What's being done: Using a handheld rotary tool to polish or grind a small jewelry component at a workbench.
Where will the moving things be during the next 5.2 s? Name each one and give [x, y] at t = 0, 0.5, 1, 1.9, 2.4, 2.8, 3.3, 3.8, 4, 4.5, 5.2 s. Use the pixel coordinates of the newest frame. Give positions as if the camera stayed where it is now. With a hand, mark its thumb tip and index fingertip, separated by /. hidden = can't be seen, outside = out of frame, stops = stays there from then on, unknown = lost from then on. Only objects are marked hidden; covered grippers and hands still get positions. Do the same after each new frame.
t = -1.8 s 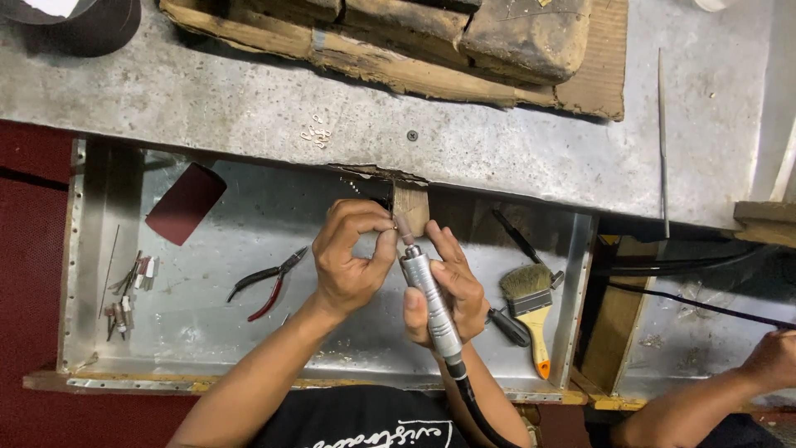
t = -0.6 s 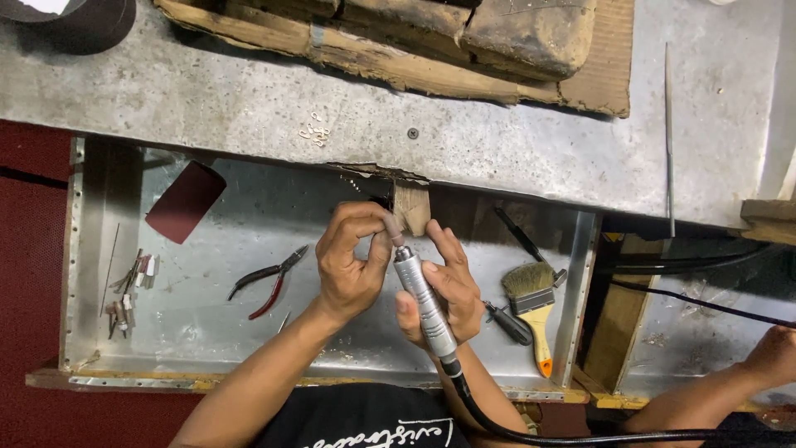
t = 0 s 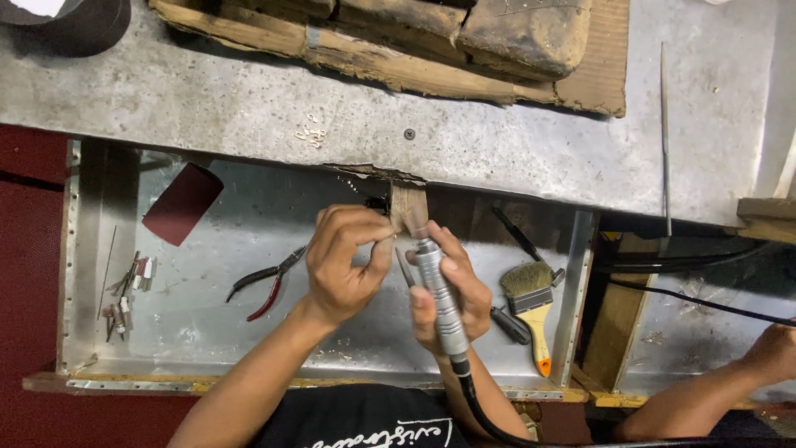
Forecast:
silver rotary tool handpiece: [440, 299] [464, 292] [432, 304] [454, 291] [464, 296] [455, 297] [433, 305] [431, 306] [426, 308] [432, 304] [447, 293]
small metal jewelry component: [396, 235] [414, 267] [394, 228] [396, 245] [415, 270] [405, 256] [393, 226] [392, 225] [389, 227] [393, 227] [401, 244]
left hand: [388, 233]/[392, 232] [407, 256]/[410, 265] [384, 224]/[387, 232] [386, 243]/[392, 244] [409, 268]/[413, 265] [398, 255]/[401, 257] [387, 221]/[386, 227] [387, 219]/[388, 226] [386, 221]/[386, 225] [386, 219]/[387, 226] [394, 237]/[396, 245]
right hand: [413, 288]/[439, 261] [417, 273]/[454, 265] [408, 298]/[427, 267] [417, 274]/[440, 258] [420, 268]/[453, 266] [414, 276]/[439, 262] [413, 297]/[428, 269] [409, 296]/[424, 267] [405, 299]/[422, 271] [408, 290]/[428, 266] [413, 276]/[436, 260]

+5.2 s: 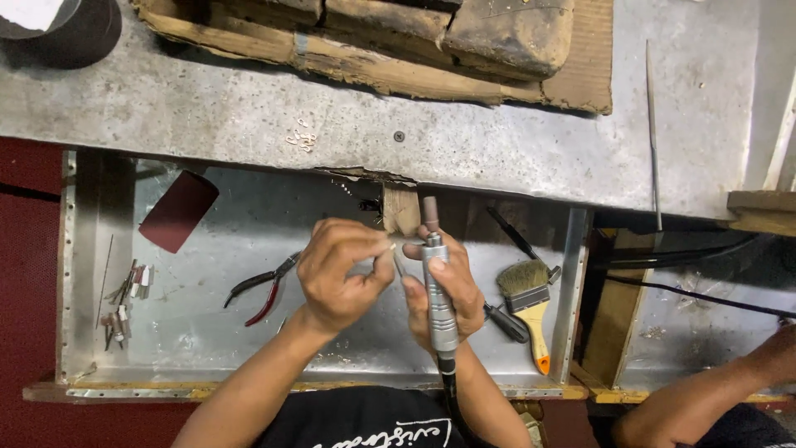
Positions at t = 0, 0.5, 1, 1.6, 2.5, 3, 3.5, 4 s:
silver rotary tool handpiece: [439, 294] [450, 301] [437, 301] [421, 307] [422, 306] [428, 304] [419, 308] [425, 303]
small metal jewelry component: [393, 246] [405, 264] [383, 233] [378, 225] stops
left hand: [386, 240]/[387, 248] [399, 261]/[400, 257] [378, 230]/[380, 233] [375, 217]/[376, 222] stops
right hand: [405, 278]/[427, 262] [409, 266]/[435, 272] [411, 302]/[429, 262] [400, 298]/[417, 272] stops

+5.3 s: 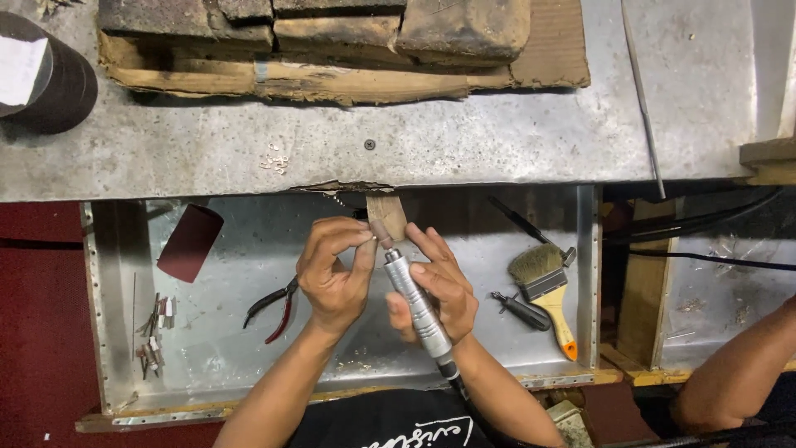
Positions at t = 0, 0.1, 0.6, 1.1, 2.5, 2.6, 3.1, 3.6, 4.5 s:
silver rotary tool handpiece: [415, 301] [430, 299] [436, 286] [420, 304] [415, 309] [425, 302] [443, 295] [436, 290] [416, 299]
small metal jewelry component: [374, 236] [378, 243] [391, 264] [371, 238] [369, 238] [374, 241] [391, 277] [379, 253] [370, 236]
left hand: [371, 233]/[368, 237] [372, 239]/[370, 242] [392, 261]/[389, 259] [367, 235]/[368, 242] [368, 236]/[367, 248] [371, 239]/[372, 246] [388, 275]/[386, 281] [372, 254]/[374, 255] [366, 233]/[366, 235]
right hand: [387, 295]/[410, 273] [391, 294]/[415, 267] [394, 264]/[412, 263] [392, 308]/[406, 266] [391, 301]/[405, 271] [400, 295]/[415, 264] [393, 282]/[416, 274] [403, 306]/[417, 254] [390, 294]/[406, 263]

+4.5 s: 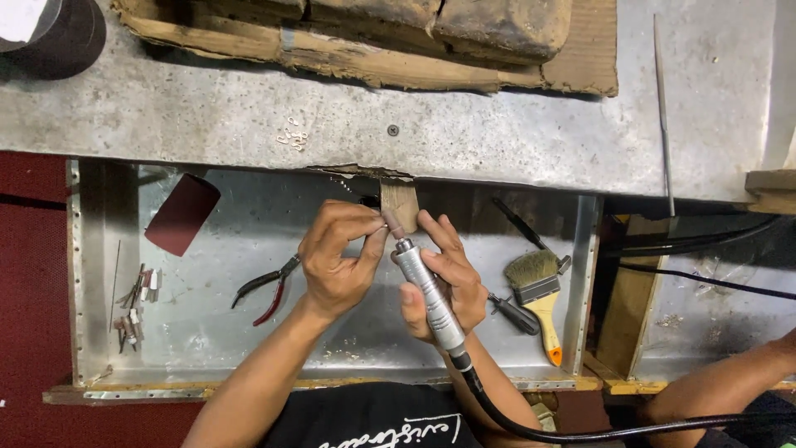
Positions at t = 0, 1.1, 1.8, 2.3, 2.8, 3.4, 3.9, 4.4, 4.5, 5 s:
silver rotary tool handpiece: [428, 294] [460, 276] [422, 296] [414, 292] [421, 287] [418, 289] [439, 288] [454, 296] [447, 303] [443, 296]
small metal jewelry component: [386, 225] [412, 268] [378, 221] [374, 223] [378, 218] [376, 220] [385, 223] [408, 260] [409, 258] [381, 228]
left hand: [381, 222]/[382, 224] [403, 266]/[408, 268] [373, 223]/[369, 220] [379, 225]/[373, 223] [377, 226]/[370, 218] [381, 223]/[377, 219] [383, 230]/[376, 224] [396, 254]/[402, 264] [401, 252]/[403, 265] [371, 233]/[370, 242]
right hand: [402, 286]/[419, 256] [423, 262]/[449, 242] [398, 291]/[417, 256] [388, 286]/[407, 251] [393, 277]/[415, 245] [390, 280]/[412, 248] [403, 275]/[427, 250] [408, 261]/[433, 267] [406, 270]/[424, 277] [412, 304]/[429, 255]

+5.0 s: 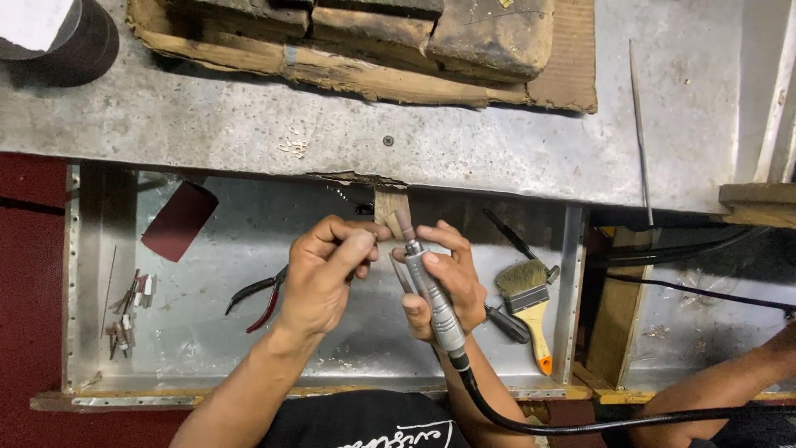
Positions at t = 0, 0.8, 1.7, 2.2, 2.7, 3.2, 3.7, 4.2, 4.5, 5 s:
silver rotary tool handpiece: [434, 297] [421, 303] [411, 299] [415, 299] [413, 296] [435, 294] [439, 287] [409, 295] stops
small metal jewelry component: [376, 234] [375, 248] [369, 231] [372, 233] [372, 228] [391, 261] [387, 247] [370, 226] stops
left hand: [366, 238]/[365, 248] [377, 247]/[373, 251] [369, 233]/[359, 232] [369, 232]/[362, 232] [376, 229]/[367, 229] [390, 267]/[383, 263] [381, 248]/[384, 240] [374, 225]/[369, 219] [369, 228]/[365, 225] [369, 227]/[365, 224]
right hand: [405, 305]/[421, 258] [388, 299]/[413, 264] [384, 295]/[402, 263] [386, 293]/[408, 260] [384, 288]/[407, 256] [390, 264]/[415, 267] [393, 284]/[421, 257] [382, 288]/[404, 255] [377, 280]/[401, 249] [380, 286]/[404, 256]

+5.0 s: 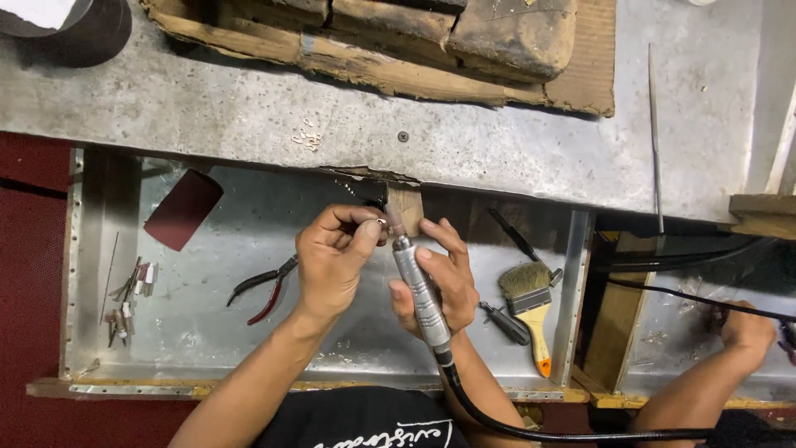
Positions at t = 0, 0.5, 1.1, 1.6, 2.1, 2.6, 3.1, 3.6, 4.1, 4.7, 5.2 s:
silver rotary tool handpiece: [420, 292] [450, 295] [438, 294] [418, 296] [420, 297] [420, 297] [450, 284] [453, 285] [459, 283] [422, 293] [467, 300]
small metal jewelry component: [382, 223] [402, 268] [383, 229] [380, 220] [381, 220] [381, 219] [380, 233] [405, 258] [406, 255] [380, 223] hidden
left hand: [379, 224]/[374, 221] [400, 264]/[395, 267] [371, 228]/[374, 239] [381, 219]/[378, 229] [381, 219]/[379, 229] [382, 220]/[382, 229] [378, 227]/[372, 235] [395, 257]/[399, 262] [402, 260]/[399, 258] [382, 224]/[377, 231] [361, 271]/[358, 274]
right hand: [390, 284]/[415, 254] [407, 270]/[434, 264] [411, 304]/[427, 250] [388, 290]/[412, 256] [391, 286]/[414, 254] [390, 288]/[414, 255] [417, 270]/[441, 245] [405, 263]/[429, 253] [416, 264]/[439, 248] [395, 287]/[418, 252] [440, 294]/[466, 261]

